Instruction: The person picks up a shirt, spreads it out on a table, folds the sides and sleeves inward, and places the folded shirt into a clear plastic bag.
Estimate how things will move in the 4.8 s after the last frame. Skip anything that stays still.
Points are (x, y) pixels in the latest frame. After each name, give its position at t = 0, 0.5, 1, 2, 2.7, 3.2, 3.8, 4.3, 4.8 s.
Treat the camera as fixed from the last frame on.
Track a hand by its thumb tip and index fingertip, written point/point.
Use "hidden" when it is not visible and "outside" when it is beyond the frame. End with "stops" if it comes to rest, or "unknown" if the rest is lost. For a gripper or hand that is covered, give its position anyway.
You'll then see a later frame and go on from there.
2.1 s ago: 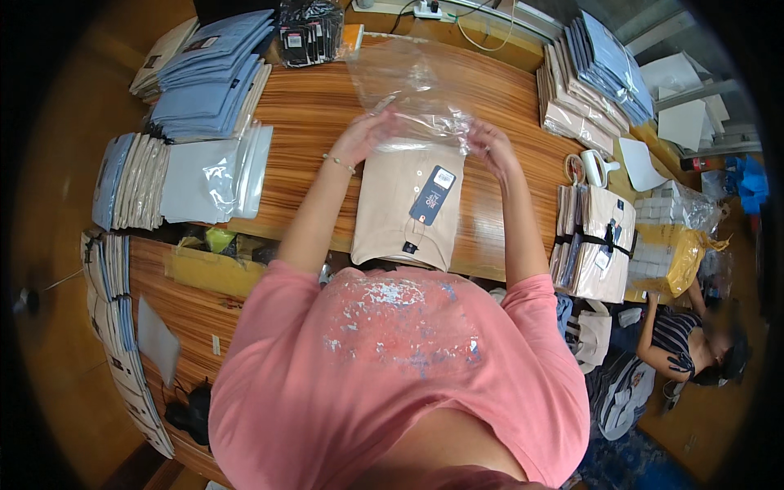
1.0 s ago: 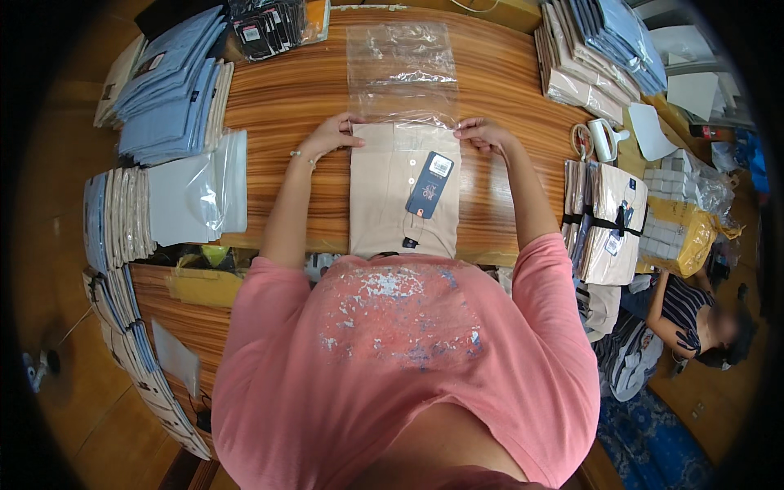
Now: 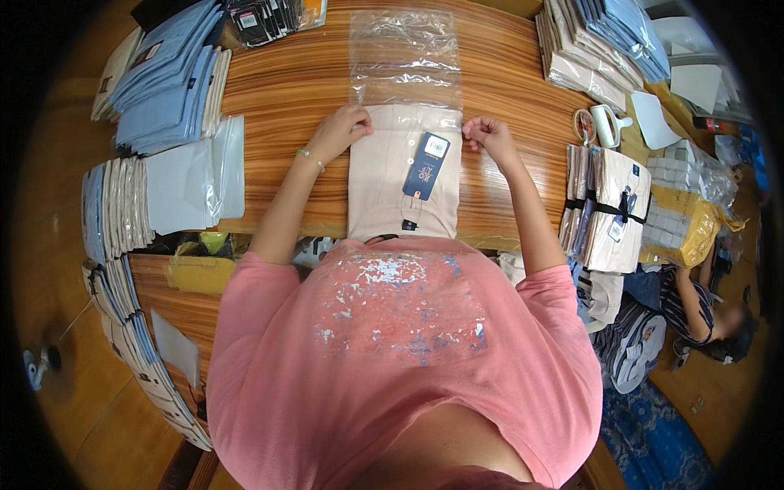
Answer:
folded beige shirt: (404, 173) (404, 173) (401, 176) (395, 119) (434, 102) (431, 106) (414, 99) (411, 104) (415, 114)
clear plastic bag: (405, 73) (404, 126) (401, 152) (394, 123) (429, 117) (430, 113) (417, 106) (413, 113) (422, 116)
left hand: (369, 129)/(366, 126) (362, 201)/(359, 196) (355, 196)/(356, 190) (404, 188)/(408, 134) (439, 202)/(446, 203) (417, 183)/(420, 164) (412, 181)/(409, 152) (418, 128)/(424, 118) (424, 153)/(444, 148)
right hand: (465, 130)/(464, 131) (460, 198)/(458, 197) (449, 199)/(451, 185) (431, 174)/(426, 166) (467, 151)/(469, 133) (430, 153)/(421, 139) (423, 149)/(414, 133) (412, 154)/(412, 132) (392, 186)/(390, 180)

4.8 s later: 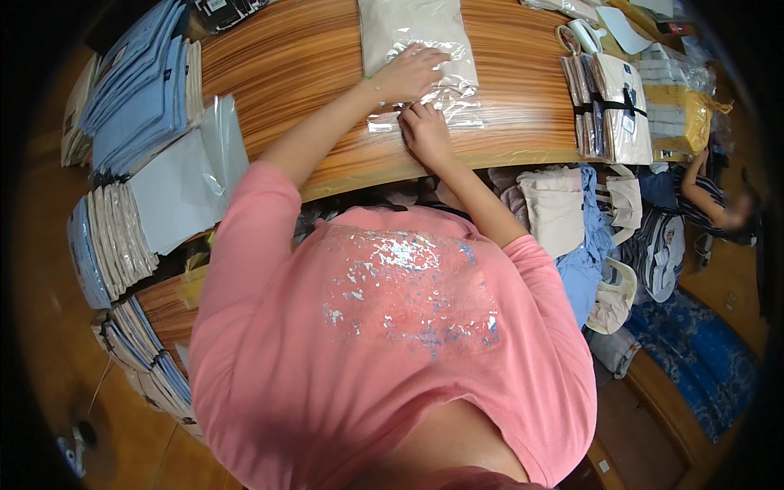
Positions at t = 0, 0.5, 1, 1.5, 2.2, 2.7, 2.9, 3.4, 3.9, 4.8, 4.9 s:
folded beige shirt: (416, 39) (416, 39) (416, 39) (416, 39) (416, 39) (416, 39) (416, 39) (416, 39) (420, 50) (415, 61) (415, 61)
clear plastic bag: (419, 51) (414, 54) (417, 54) (414, 53) (418, 59) (413, 61) (418, 63) (419, 67) (417, 66) (414, 78) (414, 78)
right hand: (407, 125)/(403, 119) (406, 136)/(405, 131) (411, 161)/(408, 151) (453, 129)/(450, 123) (454, 146)/(453, 138) (457, 173)/(458, 160) (413, 150)/(415, 139) (390, 157)/(379, 141) (478, 175)/(461, 151) (471, 136)/(465, 129) (471, 137)/(465, 129)

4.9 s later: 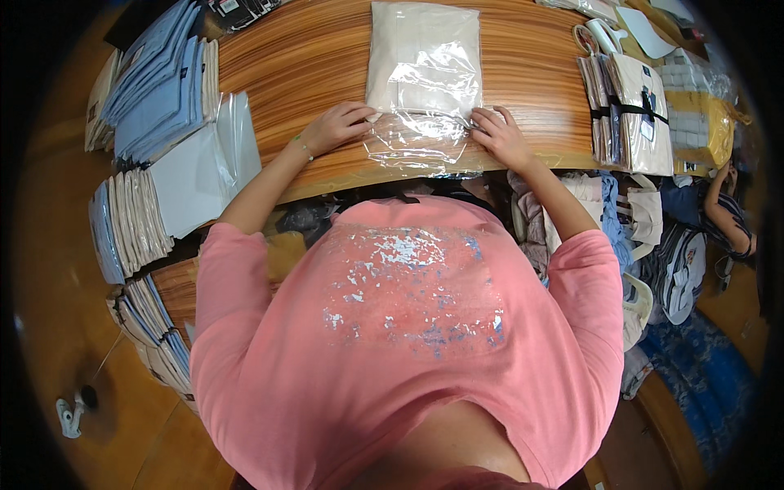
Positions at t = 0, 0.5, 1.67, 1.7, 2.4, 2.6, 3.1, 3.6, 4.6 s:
folded beige shirt: (424, 60) (424, 60) (419, 54) (419, 54) (418, 55) (420, 55) (420, 55) (429, 14) (445, 41)
clear plastic bag: (423, 77) (424, 72) (419, 54) (419, 54) (418, 55) (420, 55) (420, 55) (429, 14) (445, 41)
left hand: (362, 132)/(371, 122) (375, 123)/(377, 115) (375, 69)/(366, 70) (375, 69)/(366, 70) (362, 74)/(364, 64) (371, 76)/(365, 63) (371, 82)/(360, 58) (386, 57)/(385, 27) (432, 7)/outside
right hand: (481, 138)/(476, 130) (476, 122)/(478, 119) (472, 73)/(478, 76) (471, 73)/(478, 76) (470, 72)/(472, 64) (471, 74)/(473, 61) (468, 85)/(484, 64) (477, 50)/(471, 39) (436, 5)/outside

